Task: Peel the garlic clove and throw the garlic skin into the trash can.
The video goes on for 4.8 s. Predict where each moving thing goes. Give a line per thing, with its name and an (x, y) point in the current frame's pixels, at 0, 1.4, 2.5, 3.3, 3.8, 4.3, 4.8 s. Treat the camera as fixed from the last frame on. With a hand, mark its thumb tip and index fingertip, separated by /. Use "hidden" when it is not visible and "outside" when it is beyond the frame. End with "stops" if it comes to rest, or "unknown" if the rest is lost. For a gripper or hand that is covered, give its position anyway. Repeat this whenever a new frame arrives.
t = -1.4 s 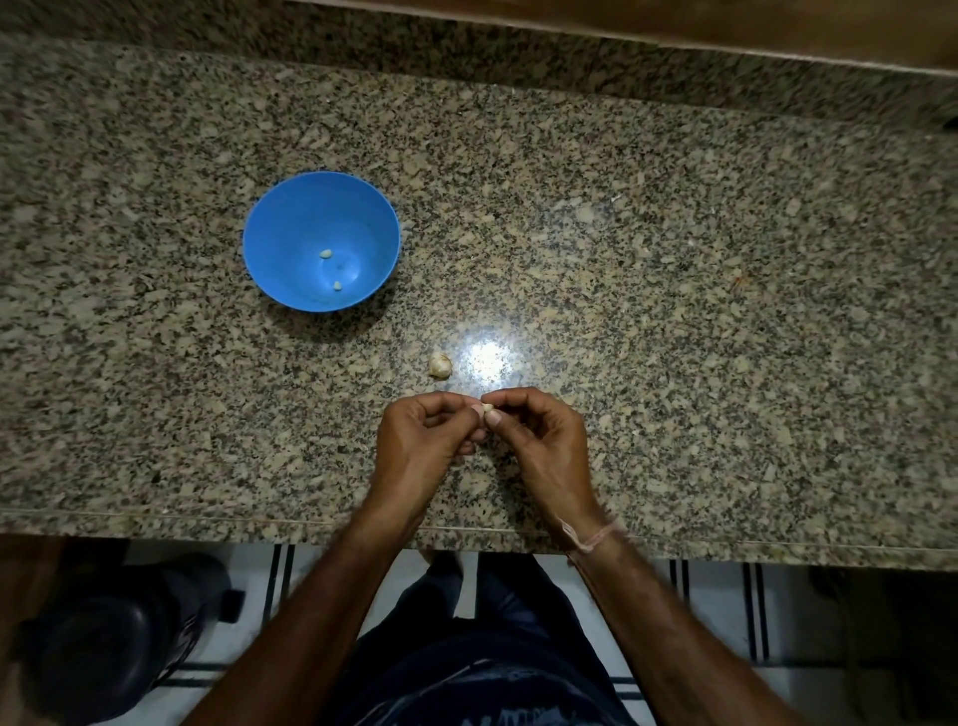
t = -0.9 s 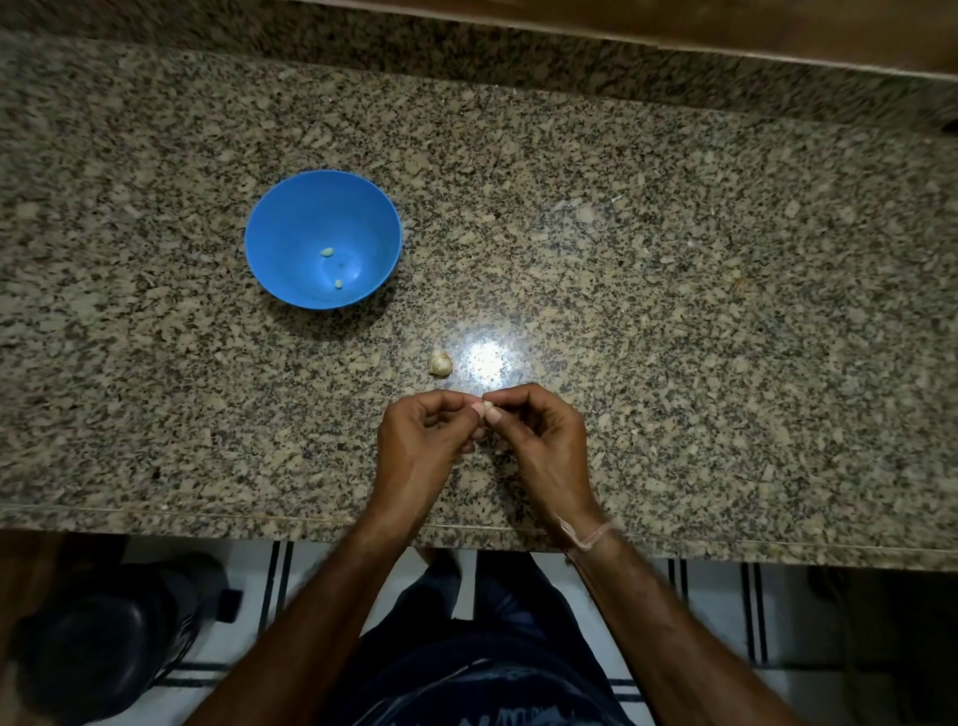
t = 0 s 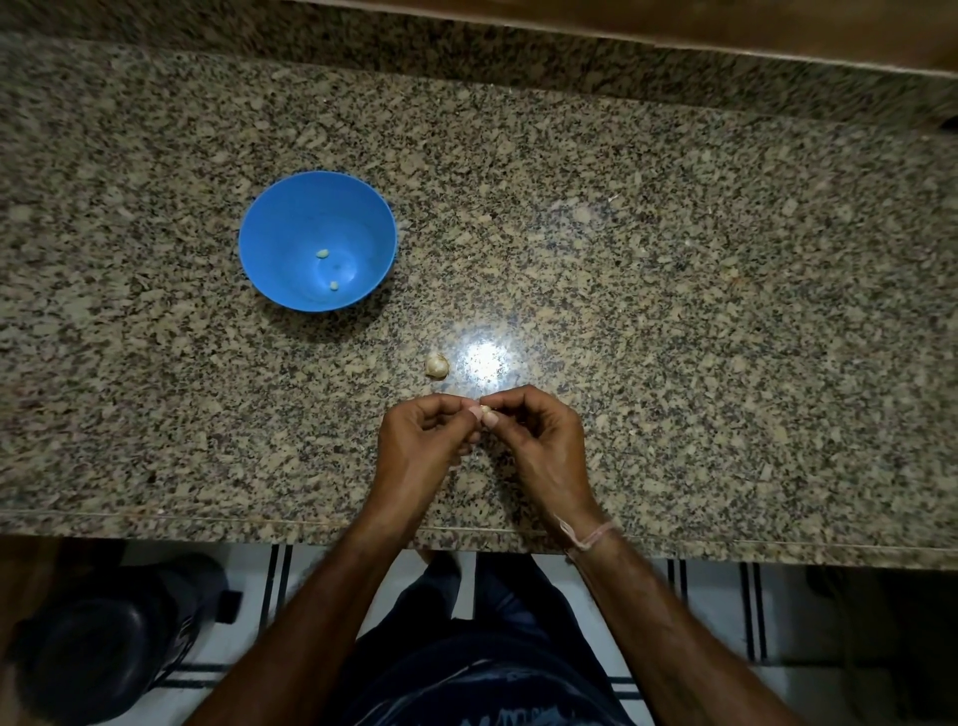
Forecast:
small garlic clove: (482, 412) (482, 411) (494, 407) (491, 406) (490, 414) (500, 426) (508, 430)
left hand: (478, 409)/(480, 410) (470, 406)/(480, 416) (484, 399)/(497, 416) (483, 395)/(484, 423) (486, 409)/(502, 431) (493, 415)/(500, 429) (499, 423)/(508, 432)
right hand: (487, 412)/(487, 402) (493, 413)/(486, 406) (498, 407)/(505, 439) (495, 404)/(500, 416) (498, 415)/(490, 401) (501, 433)/(503, 419) (506, 438)/(513, 425)

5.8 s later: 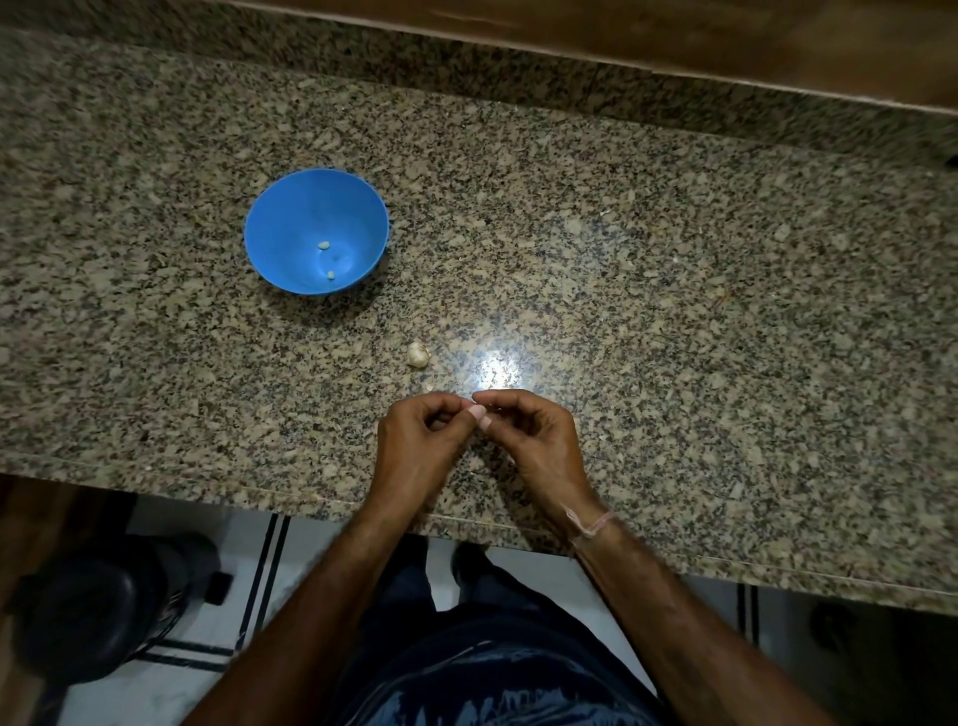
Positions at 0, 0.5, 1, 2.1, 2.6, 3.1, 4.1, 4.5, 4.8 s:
small garlic clove: (481, 412) (480, 408) (478, 405) (477, 403) (476, 404) (473, 399) (488, 393) (477, 394) (480, 398)
left hand: (478, 408)/(479, 408) (472, 407)/(477, 408) (469, 401)/(471, 407) (465, 409)/(471, 408) (467, 410)/(476, 413) (465, 403)/(476, 408) (481, 394)/(483, 382) (464, 393)/(469, 390) (464, 384)/(473, 396)
right hand: (480, 418)/(479, 399) (484, 417)/(480, 399) (481, 411)/(476, 396) (482, 410)/(480, 395) (483, 408)/(481, 395) (479, 407)/(482, 400) (495, 393)/(486, 395) (491, 400)/(485, 389) (487, 396)/(485, 396)

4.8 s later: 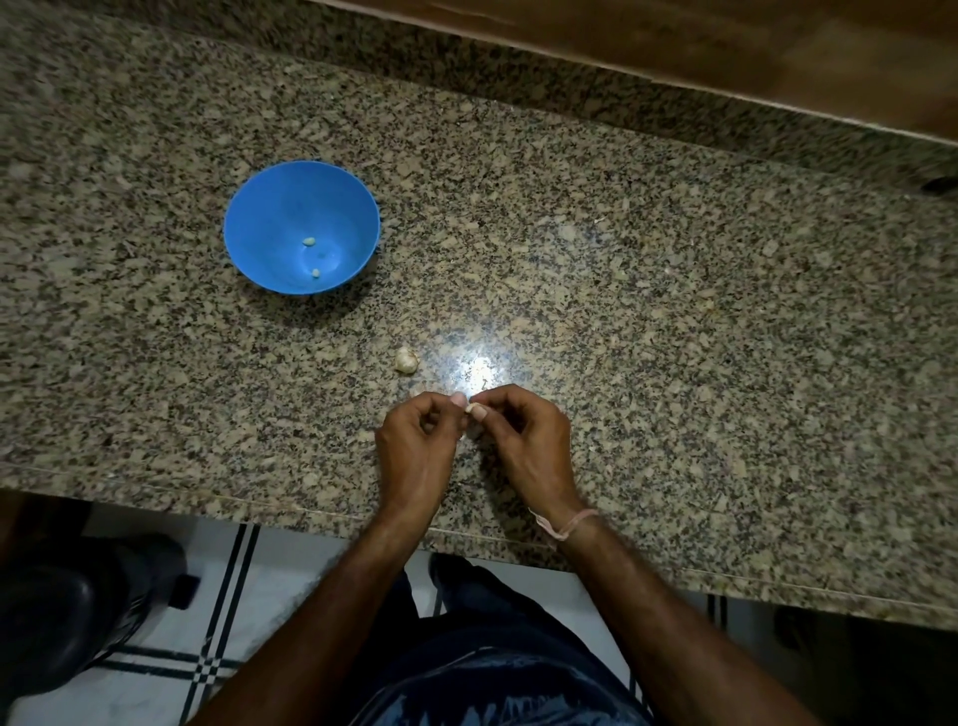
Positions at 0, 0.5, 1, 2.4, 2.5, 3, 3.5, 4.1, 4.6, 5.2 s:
small garlic clove: (470, 407) (477, 399) (385, 390) (371, 391) stops
papery garlic skin: hidden hidden (463, 407) (463, 407) (463, 407) (463, 407) hidden hidden (256, 477) outside
left hand: (455, 393)/(464, 406) (477, 403)/(477, 386) (380, 389)/(382, 380) (368, 406)/(368, 409) (367, 408)/(364, 413) (368, 422)/(365, 425) (363, 420)/(364, 424) (355, 427)/(357, 430) (89, 575)/(92, 584) outside
right hand: (479, 405)/(476, 406) (486, 387)/(482, 417) (487, 416)/(474, 399) (454, 418)/(456, 381) (437, 424)/(445, 377) (454, 437)/(448, 408) (418, 433)/(418, 402) (425, 430)/(412, 435) (165, 551)/(140, 567) outside

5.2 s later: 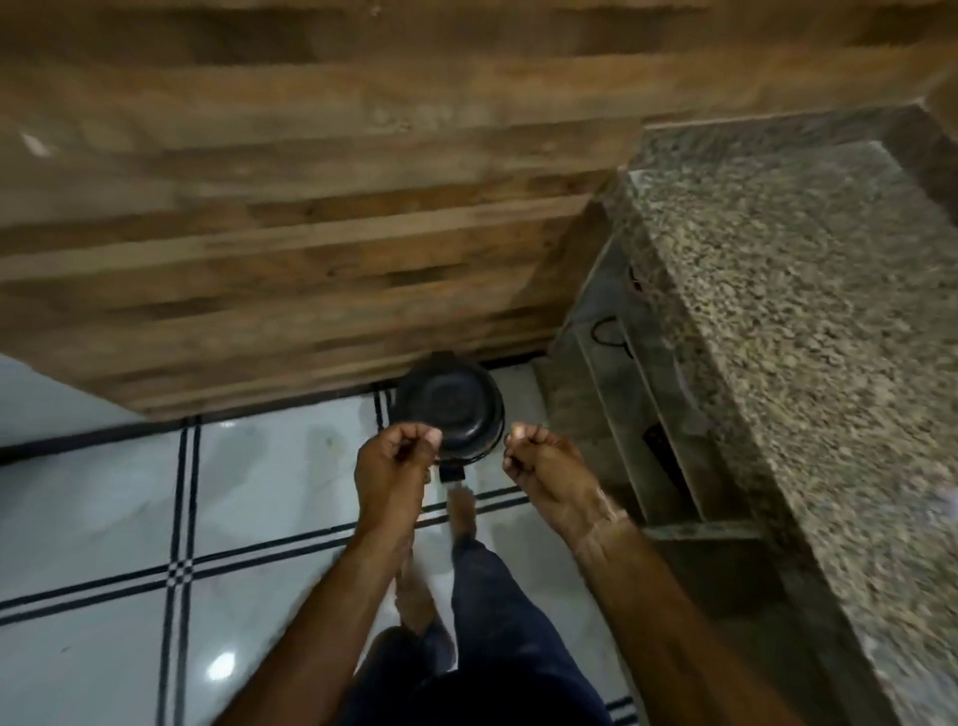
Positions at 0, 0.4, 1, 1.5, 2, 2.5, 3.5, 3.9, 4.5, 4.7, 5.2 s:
papery garlic skin: (513, 436) (464, 390) (451, 403) hidden hidden hidden hidden hidden hidden hidden hidden
left hand: (435, 432)/(436, 435) (406, 387)/(409, 389) (430, 409)/(432, 401) (441, 386)/(448, 401) (438, 376)/(453, 383) (461, 364)/(448, 354) outside outside outside outside outside
right hand: (507, 440)/(508, 435) (459, 399)/(455, 394) (457, 402)/(452, 400) (446, 390)/(445, 388) (444, 383)/(448, 373) (487, 375)/(481, 373) outside outside outside outside outside

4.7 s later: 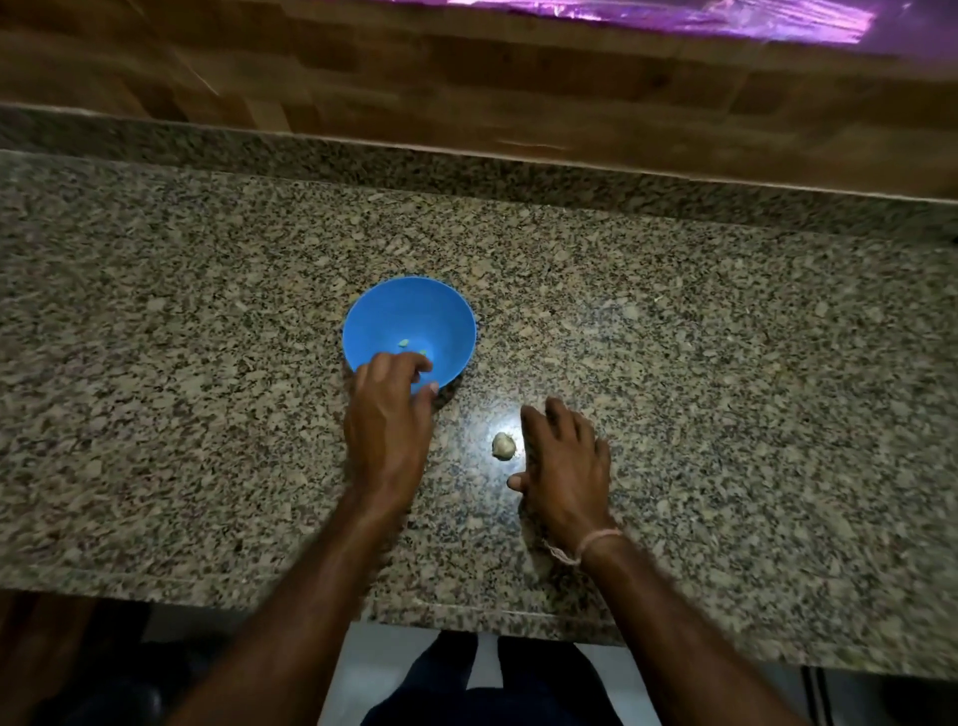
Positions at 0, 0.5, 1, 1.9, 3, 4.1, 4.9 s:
garlic bulb: (503, 446) (510, 442) (532, 461) (518, 459) (506, 445) stops
small garlic clove: hidden hidden hidden (577, 475) hidden (554, 491) (563, 508)
left hand: (428, 385)/(424, 370) (510, 443)/(512, 429) (535, 472)/(533, 440) (522, 461)/(522, 436) (522, 505)/(503, 483) (545, 493)/(549, 487) (557, 507)/(557, 506)
right hand: (515, 475)/(529, 403) (520, 473)/(531, 415) (547, 466)/(550, 448) (572, 476)/(581, 479) (564, 517)/(557, 519) (559, 500)/(554, 492) (570, 504)/(566, 502)

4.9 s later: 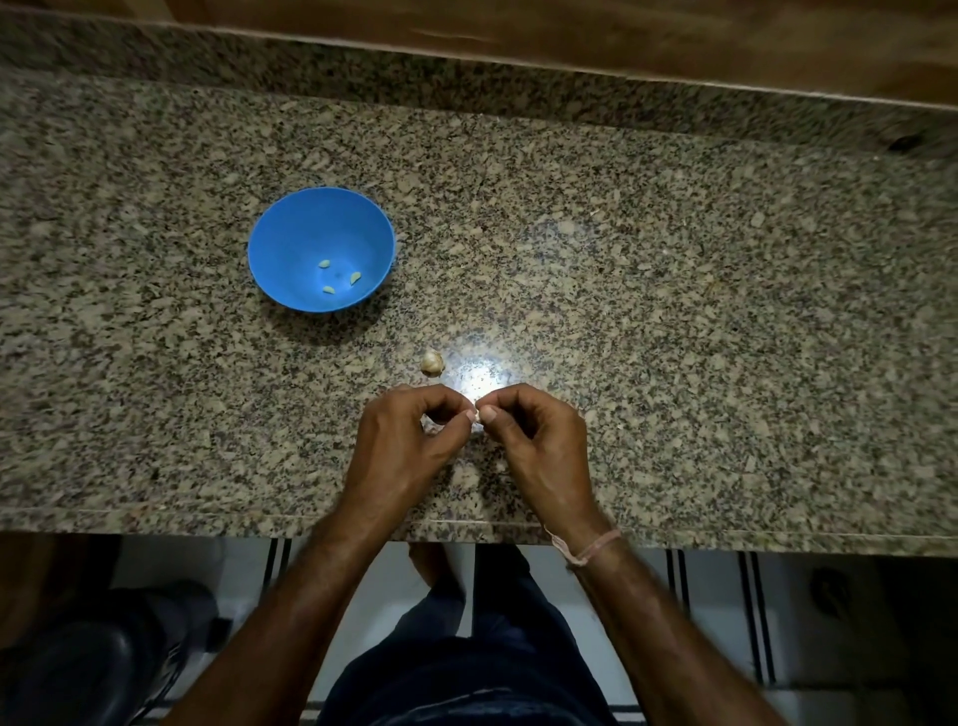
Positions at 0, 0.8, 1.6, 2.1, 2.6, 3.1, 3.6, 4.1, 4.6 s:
small garlic clove: (477, 412) (484, 403) (475, 400) (468, 394) (472, 405) (482, 401) (483, 408) hidden hidden
left hand: (470, 411)/(472, 410) (479, 404)/(478, 399) (469, 398)/(475, 400) (454, 385)/(460, 402) (475, 399)/(462, 411) (475, 392)/(488, 415) (477, 400)/(498, 425) (462, 429)/(444, 419) (458, 432)/(447, 420)
right hand: (485, 408)/(481, 406) (492, 412)/(489, 396) (482, 406)/(477, 392) (476, 408)/(470, 384) (480, 403)/(473, 400) (488, 405)/(484, 395) (489, 412)/(496, 417) (475, 421)/(493, 424) (488, 419)/(488, 421)

